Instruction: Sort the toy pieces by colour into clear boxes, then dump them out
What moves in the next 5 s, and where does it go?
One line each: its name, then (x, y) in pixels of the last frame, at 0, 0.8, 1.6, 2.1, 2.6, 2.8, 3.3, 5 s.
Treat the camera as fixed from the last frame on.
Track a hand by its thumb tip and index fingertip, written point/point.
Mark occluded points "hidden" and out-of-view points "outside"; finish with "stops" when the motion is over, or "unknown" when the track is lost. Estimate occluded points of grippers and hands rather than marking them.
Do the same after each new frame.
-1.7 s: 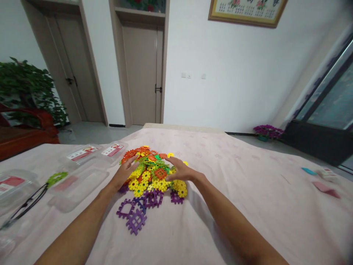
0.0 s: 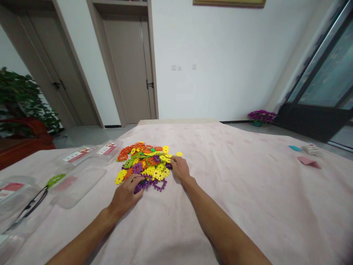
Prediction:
pile of colourful plastic toy pieces: (146, 164) (144, 161) (147, 162) (149, 162) (149, 166) (148, 166) (149, 169) (147, 173)
left hand: (141, 188)/(145, 179) (158, 176)/(158, 166) (139, 147)/(133, 144) unknown
right hand: (172, 161)/(170, 162) (174, 162)/(171, 160) (172, 162)/(175, 154) (163, 170)/(167, 154) (167, 159)/(167, 159) (164, 153)/(166, 147) (165, 155)/(168, 150) (172, 151)/(171, 148)

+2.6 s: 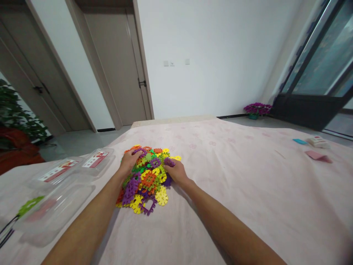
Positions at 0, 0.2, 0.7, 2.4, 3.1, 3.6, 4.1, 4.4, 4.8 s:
pile of colourful plastic toy pieces: (145, 177) (144, 177) (145, 179) (143, 184) (145, 181) (152, 177) (147, 178) (146, 175) (149, 173)
left hand: (142, 152)/(141, 153) (136, 146)/(136, 149) (147, 150)/(141, 148) unknown
right hand: (165, 166)/(165, 166) (160, 160)/(162, 153) (162, 161)/(165, 154) (170, 156)/(169, 152) (157, 158)/(158, 164) (151, 149)/(150, 154) (151, 161)/(152, 152) (163, 190)/(159, 166) (156, 172)/(153, 162)

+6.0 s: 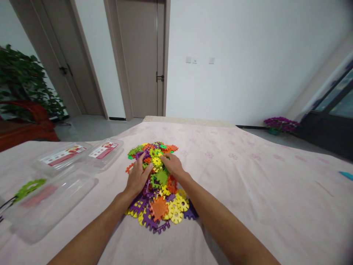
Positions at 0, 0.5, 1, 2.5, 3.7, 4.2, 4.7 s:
pile of colourful plastic toy pieces: (157, 183) (154, 191) (154, 184) (147, 183) (148, 170) stops
left hand: (151, 164)/(146, 154) (143, 161)/(143, 151) (150, 246)/(171, 194) (145, 169)/(140, 161) (162, 187)/(164, 171) (141, 166)/(135, 156) (146, 167)/(139, 155)
right hand: (161, 156)/(161, 158) (151, 155)/(150, 146) (181, 233)/(171, 189) (161, 158)/(162, 160) (179, 168)/(173, 168) (169, 187)/(165, 179) unknown

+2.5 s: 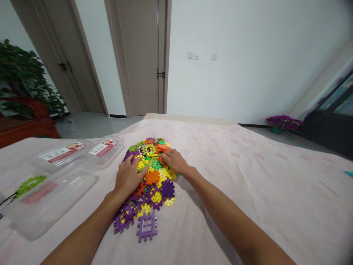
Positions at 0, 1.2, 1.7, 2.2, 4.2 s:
pile of colourful plastic toy pieces: (148, 180) (149, 168) (148, 170) (150, 169) (149, 173)
left hand: (146, 166)/(141, 158) (163, 185)/(165, 169) (142, 164)/(136, 153) (147, 165)/(140, 152) (155, 141)/(149, 140)
right hand: (163, 156)/(163, 157) (181, 166)/(175, 166) (170, 185)/(166, 177) unknown

